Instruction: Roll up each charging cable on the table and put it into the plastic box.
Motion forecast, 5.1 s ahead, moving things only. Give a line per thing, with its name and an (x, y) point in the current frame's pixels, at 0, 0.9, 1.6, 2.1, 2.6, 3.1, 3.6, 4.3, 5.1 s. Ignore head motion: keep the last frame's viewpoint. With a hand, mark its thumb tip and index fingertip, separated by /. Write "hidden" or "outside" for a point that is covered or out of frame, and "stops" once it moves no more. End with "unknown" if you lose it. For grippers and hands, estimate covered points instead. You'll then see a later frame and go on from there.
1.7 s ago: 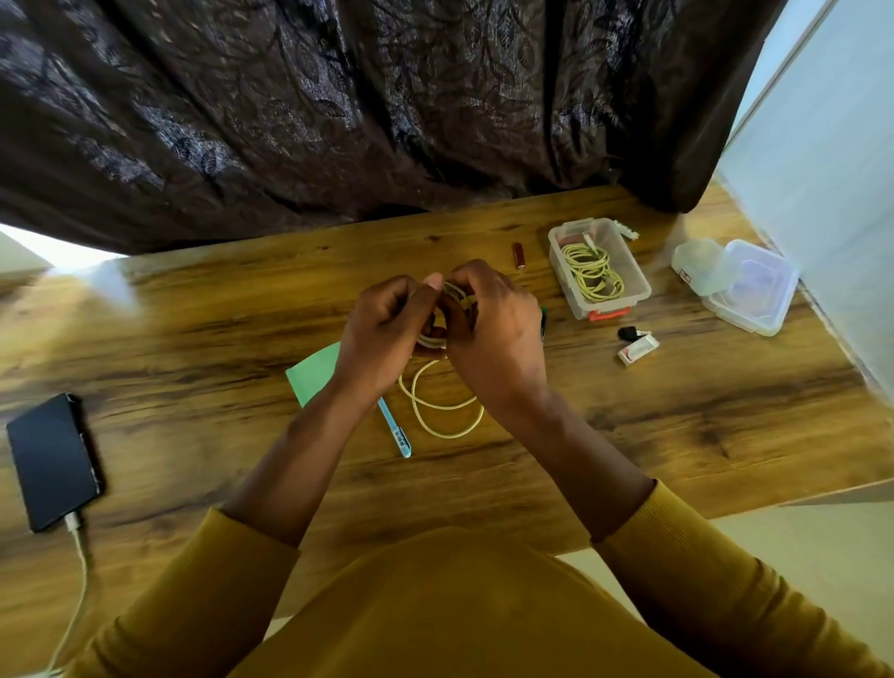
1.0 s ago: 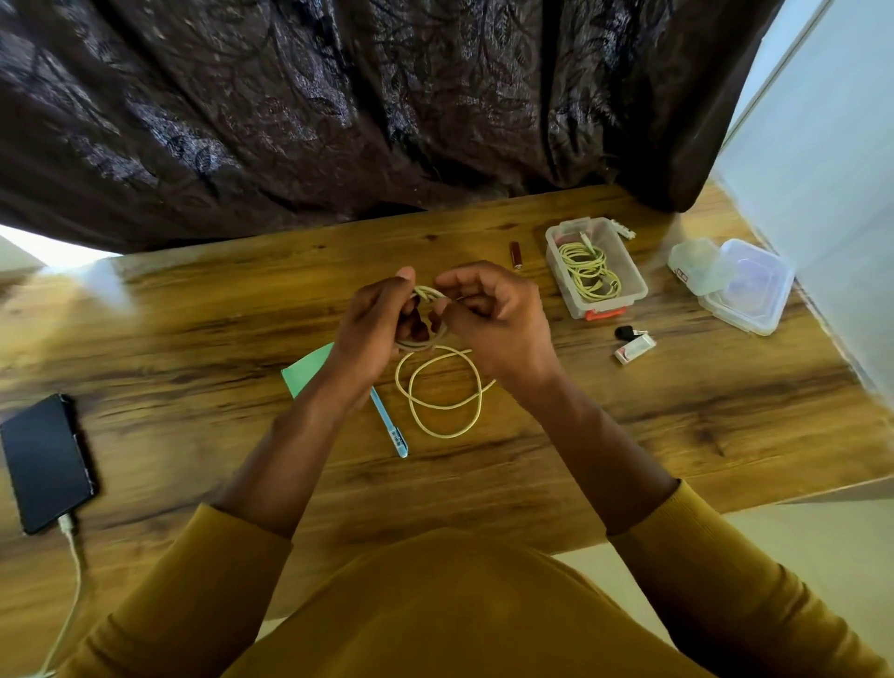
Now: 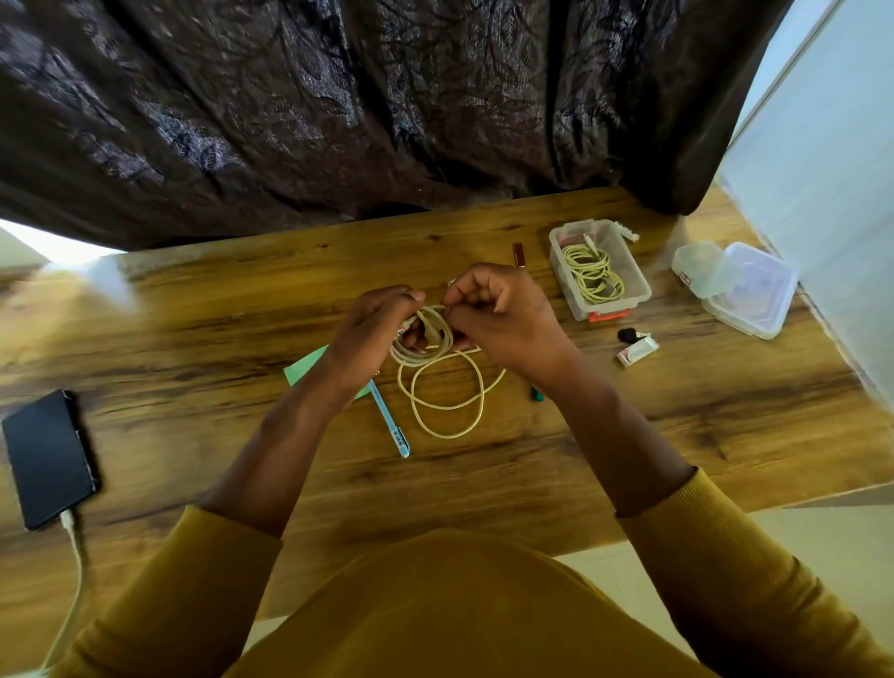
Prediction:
coiled pale yellow charging cable: (422, 337) (425, 332) (427, 318) (435, 321) (434, 326) (439, 325) (430, 319) (432, 318) (449, 312)
left hand: (414, 296)/(425, 312) (415, 282)/(423, 301) (407, 265)/(413, 285) (427, 286)/(430, 275) (445, 314)/(446, 296) (438, 302)/(434, 286) (429, 297)/(431, 282) (430, 302)/(424, 284) (442, 317)/(450, 288)
right hand: (449, 316)/(447, 306) (443, 308)/(437, 302) (473, 286)/(469, 287) (458, 287)/(453, 279) (463, 295)/(453, 284) (466, 287)/(470, 271) (471, 299)/(457, 268) (444, 314)/(452, 289) (454, 307)/(459, 276)

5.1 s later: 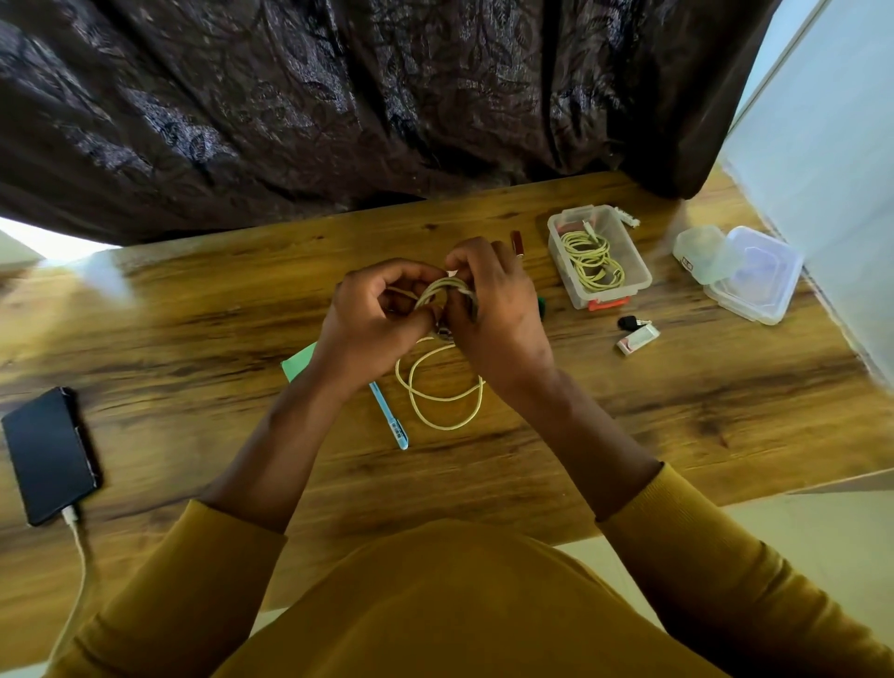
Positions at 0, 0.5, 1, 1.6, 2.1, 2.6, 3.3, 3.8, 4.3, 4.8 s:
coiled pale yellow charging cable: (444, 303) (454, 308) (440, 311) (433, 308) (446, 317) (440, 302) (435, 308) (430, 304) (446, 325) (433, 317)
left hand: (437, 309)/(445, 278) (444, 307)/(451, 282) (436, 300)/(427, 290) (425, 299)/(416, 296) (444, 298)/(435, 291) (445, 296)/(405, 247) (417, 294)/(436, 273) (413, 283)/(425, 275) (439, 301)/(446, 297) (421, 294)/(429, 310)
right hand: (449, 297)/(454, 266) (458, 288)/(464, 261) (446, 291)/(448, 243) (447, 284)/(458, 241) (445, 295)/(440, 271) (443, 297)/(436, 261) (434, 306)/(438, 288) (466, 286)/(448, 276) (476, 274)/(464, 272) (456, 282)/(456, 284)

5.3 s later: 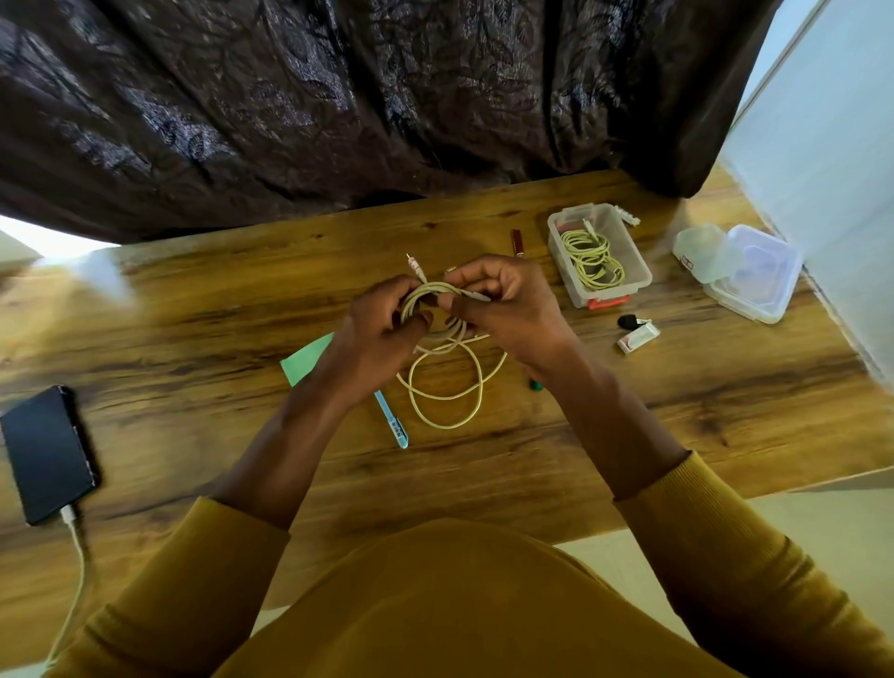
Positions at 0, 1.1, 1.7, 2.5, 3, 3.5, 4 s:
coiled pale yellow charging cable: (434, 316) (418, 305) (424, 316) (423, 310) (438, 318) (441, 310) (428, 308)
left hand: (430, 311)/(439, 295) (402, 285)/(423, 300) (398, 262)/(411, 270) (395, 266)/(414, 273) (435, 300)/(432, 277) (430, 288)/(451, 271) (387, 254)/(409, 269)
right hand: (445, 303)/(449, 284) (441, 295)/(439, 288) (437, 307)/(444, 301) (444, 301)/(446, 296) (441, 309)/(451, 296) (453, 293)/(447, 286) (433, 278)/(412, 284)

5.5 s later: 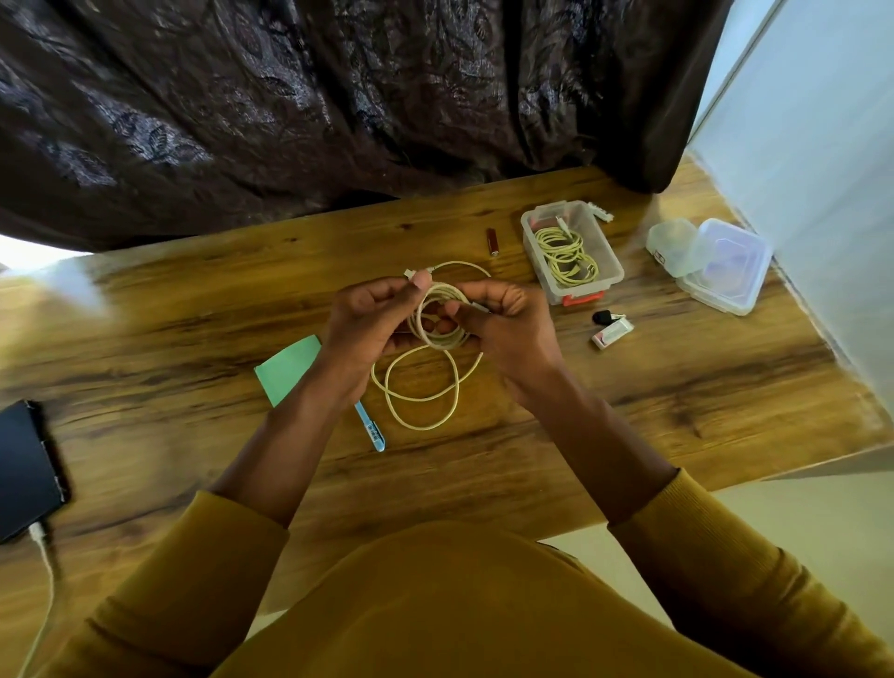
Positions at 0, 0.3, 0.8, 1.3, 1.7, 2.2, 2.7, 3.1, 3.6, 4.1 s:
coiled pale yellow charging cable: (440, 315) (486, 310) (555, 269) (574, 258) (575, 259) (575, 262) stops
left hand: (427, 282)/(436, 288) (471, 292)/(466, 282) (542, 253)/(537, 252) (559, 263)/(555, 230) (586, 284)/(583, 255) (580, 275)/(572, 270) (581, 276)/(573, 259) stops
right hand: (453, 310)/(446, 296) (498, 301)/(498, 280) (572, 263)/(565, 244) (589, 259)/(576, 241) (597, 252)/(582, 240) (598, 256)/(591, 250) (597, 264)/(591, 249) (595, 270)/(588, 258) (596, 267)/(594, 249) (597, 271)/(595, 258)

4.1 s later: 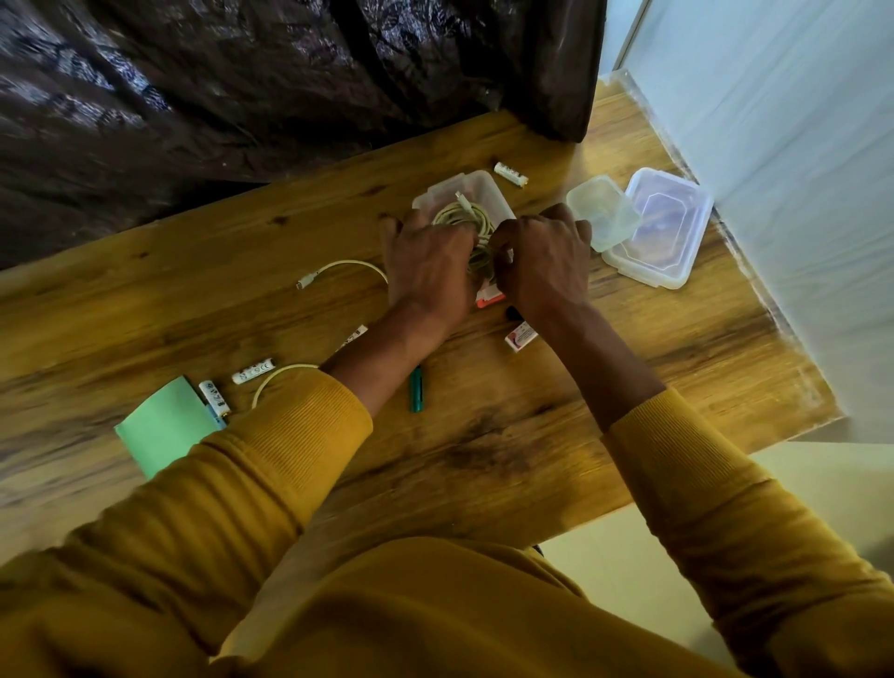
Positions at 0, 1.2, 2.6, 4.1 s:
left hand: (481, 274)/(469, 242) (465, 285)/(447, 228) (466, 215)/(463, 227) (484, 247)/(471, 239)
right hand: (504, 260)/(502, 242) (491, 272)/(513, 214) (455, 271)/(485, 232) (474, 288)/(483, 238)

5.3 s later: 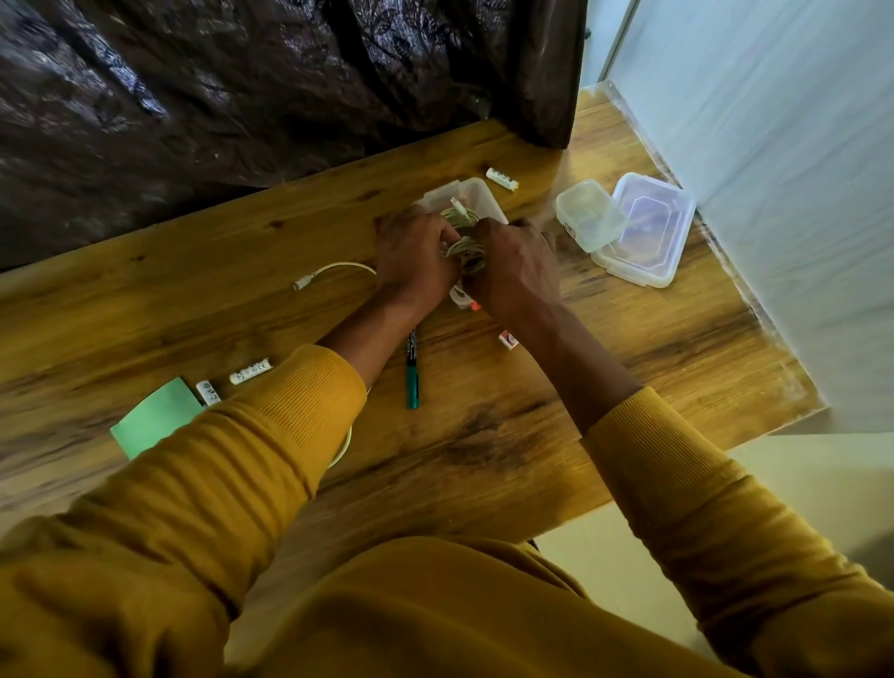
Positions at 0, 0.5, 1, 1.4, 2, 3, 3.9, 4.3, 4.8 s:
left hand: (461, 250)/(455, 241) (462, 259)/(450, 255) (456, 257)/(450, 229) (453, 243)/(455, 235) (457, 242)/(459, 239) (465, 262)/(460, 240) (453, 249)/(457, 237) (456, 232)/(462, 223) (461, 238)/(464, 230)
right hand: (467, 279)/(481, 240) (473, 265)/(480, 245) (466, 271)/(479, 235) (469, 265)/(483, 234) (479, 260)/(491, 245) (478, 268)/(485, 237) (458, 273)/(478, 229) (489, 260)/(504, 239) (503, 247)/(506, 239)

